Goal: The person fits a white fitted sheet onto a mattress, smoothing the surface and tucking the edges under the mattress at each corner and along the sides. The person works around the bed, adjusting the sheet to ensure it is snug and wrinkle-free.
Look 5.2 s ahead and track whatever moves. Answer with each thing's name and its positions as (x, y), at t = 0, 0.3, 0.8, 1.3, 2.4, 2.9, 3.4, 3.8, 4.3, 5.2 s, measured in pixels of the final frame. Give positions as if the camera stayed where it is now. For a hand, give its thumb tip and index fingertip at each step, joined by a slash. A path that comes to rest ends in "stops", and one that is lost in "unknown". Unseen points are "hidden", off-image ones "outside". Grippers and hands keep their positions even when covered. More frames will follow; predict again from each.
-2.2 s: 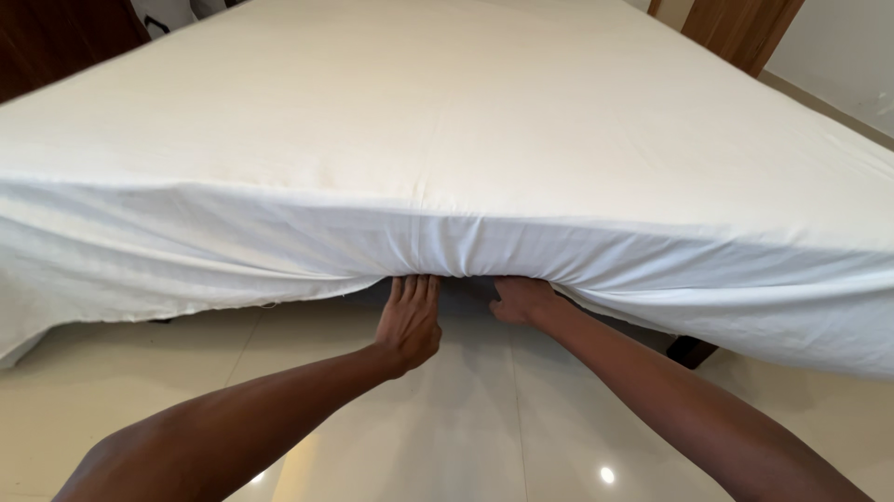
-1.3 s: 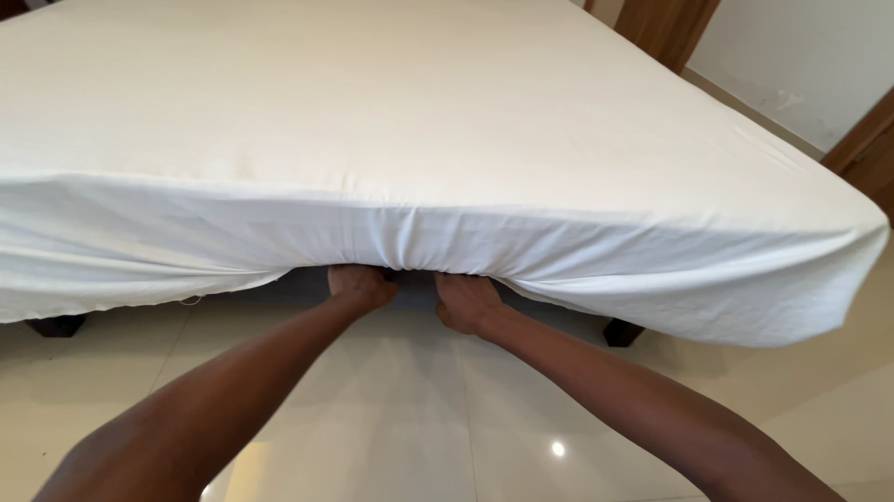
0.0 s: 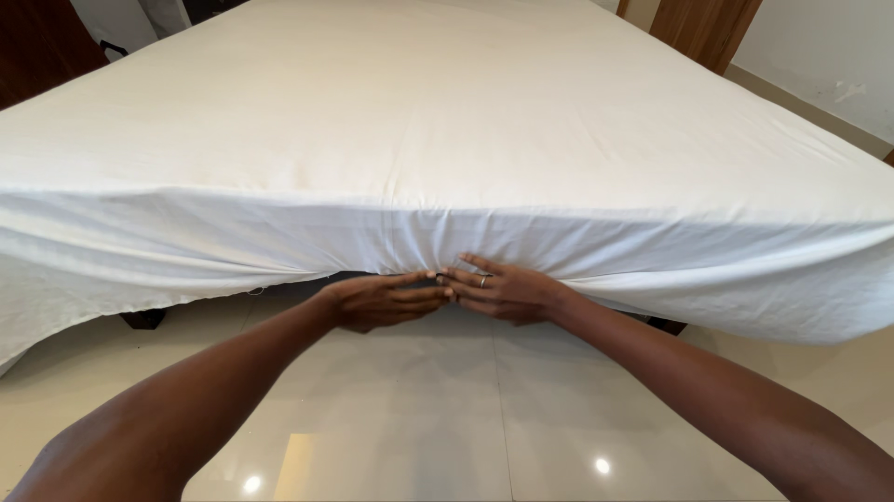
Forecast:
white fitted sheet: (423, 146) (420, 149) (431, 155) (435, 163) (449, 134) (429, 151) (436, 148) (452, 145) (453, 144) (440, 153)
left hand: (387, 324)/(440, 308) (386, 294)/(438, 281) (392, 289)/(438, 284) (391, 291)/(434, 285) (463, 293)/(444, 249) (457, 287)/(443, 280) (445, 289)/(442, 270) (455, 287)/(450, 269) (455, 285)/(449, 267) (447, 292)/(432, 289)
right hand: (482, 304)/(458, 292) (481, 283)/(444, 269) (507, 278)/(471, 278) (542, 274)/(508, 283) (529, 290)/(520, 247) (523, 278)/(520, 268) (514, 285)/(508, 270) (525, 296)/(523, 286) (526, 335)/(502, 280) (519, 288)/(504, 260)

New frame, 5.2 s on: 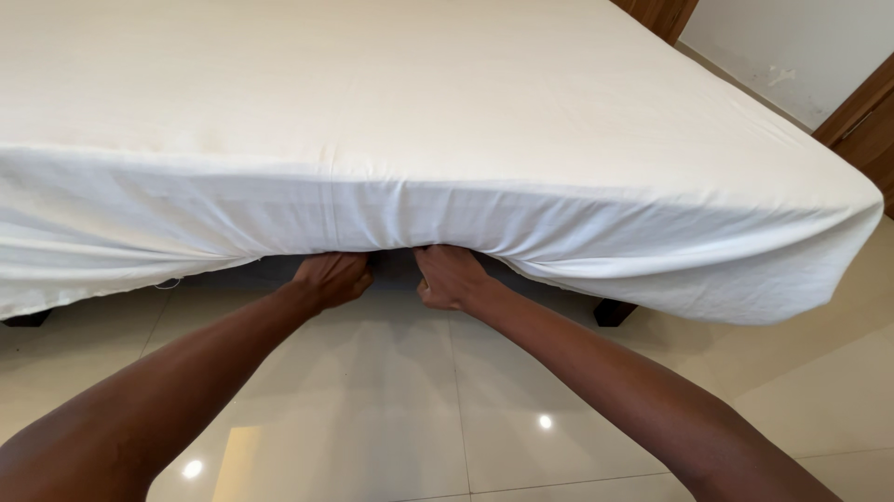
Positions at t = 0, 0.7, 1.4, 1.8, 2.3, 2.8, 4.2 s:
white fitted sheet: (370, 119) (372, 116) (386, 116) (385, 114) (384, 119) (378, 118) (312, 149)
left hand: (363, 276)/(350, 270) (378, 295)/(372, 246) (378, 286)/(379, 260) (378, 285)/(372, 265) (360, 300)/(366, 261) (321, 370)/(331, 343) (352, 451)/(378, 423)
right hand: (436, 282)/(427, 249) (433, 281)/(423, 245) (420, 288)/(425, 256) (430, 302)/(421, 246) (520, 354)/(485, 328) (580, 370)/(572, 350) (532, 304)/(536, 342)

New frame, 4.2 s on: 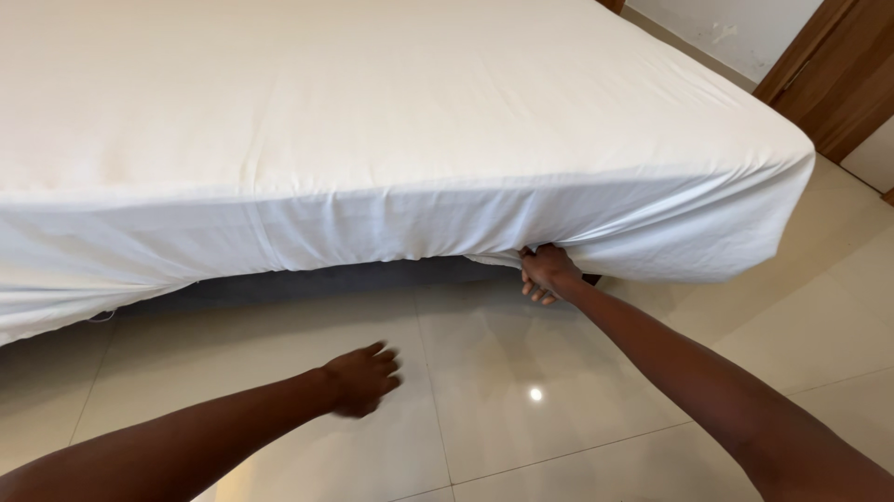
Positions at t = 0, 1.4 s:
white fitted sheet: (300, 131) (236, 144)
left hand: (380, 399)/(398, 374) (485, 275)/(529, 249)
right hand: (520, 248)/(527, 280) (709, 223)/(712, 245)

